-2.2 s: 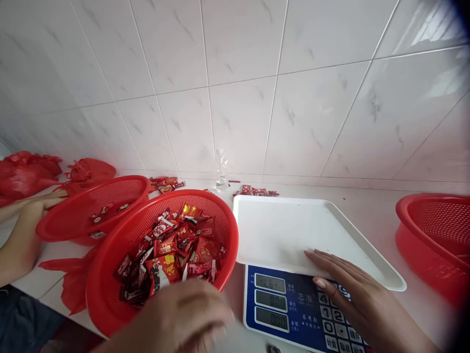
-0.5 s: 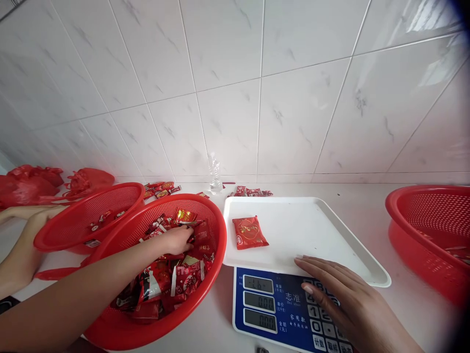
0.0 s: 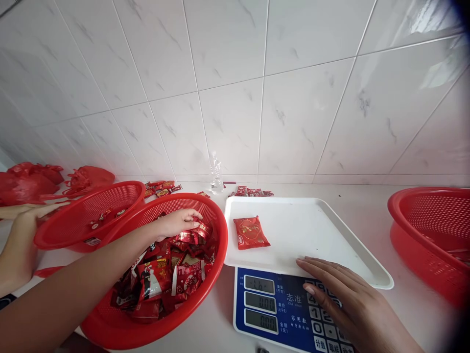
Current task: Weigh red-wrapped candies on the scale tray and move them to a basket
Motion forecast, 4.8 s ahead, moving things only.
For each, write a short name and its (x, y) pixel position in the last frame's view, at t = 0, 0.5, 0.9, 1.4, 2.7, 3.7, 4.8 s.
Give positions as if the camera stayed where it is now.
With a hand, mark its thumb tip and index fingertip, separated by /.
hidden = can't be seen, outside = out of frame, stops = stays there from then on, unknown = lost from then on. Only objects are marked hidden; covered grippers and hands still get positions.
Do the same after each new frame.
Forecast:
large red square packet with gold print: (250, 232) (250, 232) (259, 241) (274, 248) stops
red candy packet with cream label: (201, 230) (242, 204) (282, 223) stops
small red packet with pale lettering: (188, 237) (224, 213) (244, 218) (270, 225) (255, 220) stops
left hand: (204, 226)/(203, 220) (237, 193)/(236, 190) (266, 233)/(257, 208) (290, 236)/(284, 225) (196, 256)/(202, 248) (242, 231)/(245, 221) unknown

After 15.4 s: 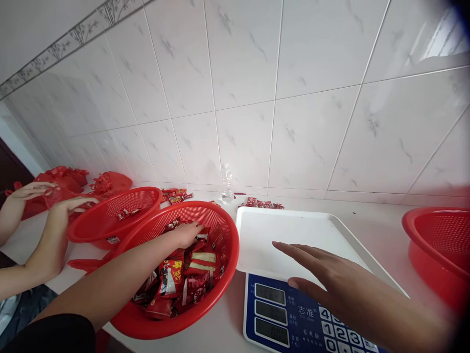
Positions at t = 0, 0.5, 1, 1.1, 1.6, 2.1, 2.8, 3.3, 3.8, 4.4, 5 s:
red packet with white pattern: hidden hidden hidden hidden (208, 235) (248, 236) (265, 246) stops
small orange-red candy: hidden hidden hidden (200, 220) (244, 207) (307, 249) (307, 249) (307, 249) (299, 248) (291, 246) (293, 244)
small red and white candy packet: hidden hidden hidden hidden (233, 225) (268, 223) (267, 231) (267, 231) (267, 231) (267, 231) hidden
right hand: (289, 278)/(271, 241) (290, 272)/(272, 240) (288, 273)/(272, 242) (288, 272)/(272, 241) (293, 269)/(275, 237) (301, 259)/(286, 235) (306, 253)/(293, 238) (315, 238)/(298, 222) (288, 259)/(272, 243) (289, 248)/(276, 236) (303, 244)/(290, 224)

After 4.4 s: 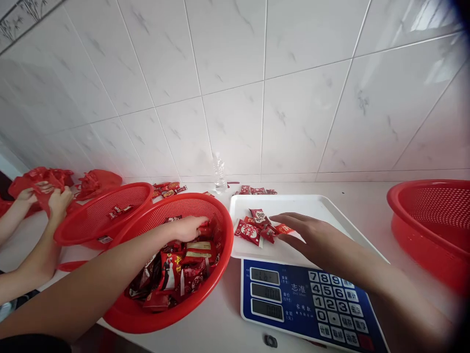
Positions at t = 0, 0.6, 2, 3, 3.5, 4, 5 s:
small dark red candy: (267, 233) (267, 233) (267, 233) (267, 233) (267, 233) (267, 233) (287, 228)
small orange-red candy: (283, 229) (285, 227) hidden (284, 210) hidden hidden hidden
large red, yellow and white snack packet: hidden (255, 222) (270, 214) (266, 196) (246, 208) hidden hidden
left hand: (200, 234)/(210, 225) (252, 210)/(252, 195) (282, 233)/(278, 218) (283, 196)/(278, 193) (261, 210)/(256, 203) unknown
right hand: (282, 232)/(269, 221) (295, 227)/(282, 208) (287, 227)/(270, 217) (292, 204)/(285, 191) (287, 215)/(276, 198) (290, 213)/(281, 202) (300, 209)/(287, 195)

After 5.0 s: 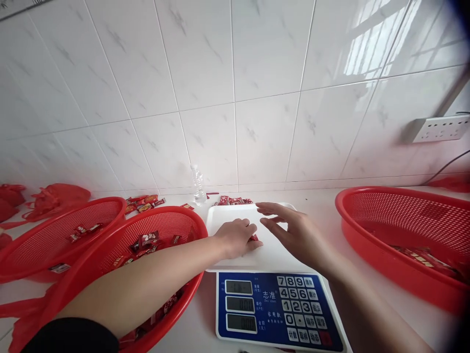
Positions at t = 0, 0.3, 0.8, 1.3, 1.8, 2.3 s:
small dark red candy: (253, 238) (220, 222) hidden hidden hidden hidden
red packet with cream stripes: (173, 269) (173, 269) (173, 269) (173, 269) (178, 258) (188, 257)
left hand: (262, 243)/(252, 240) (230, 226)/(220, 226) (110, 203)/(103, 204) (176, 267)/(173, 260) (182, 255)/(177, 250) (176, 275)/(180, 255)
right hand: (264, 219)/(254, 207) (264, 218)/(256, 206) (258, 223)/(251, 213) (258, 225)/(252, 214) stops

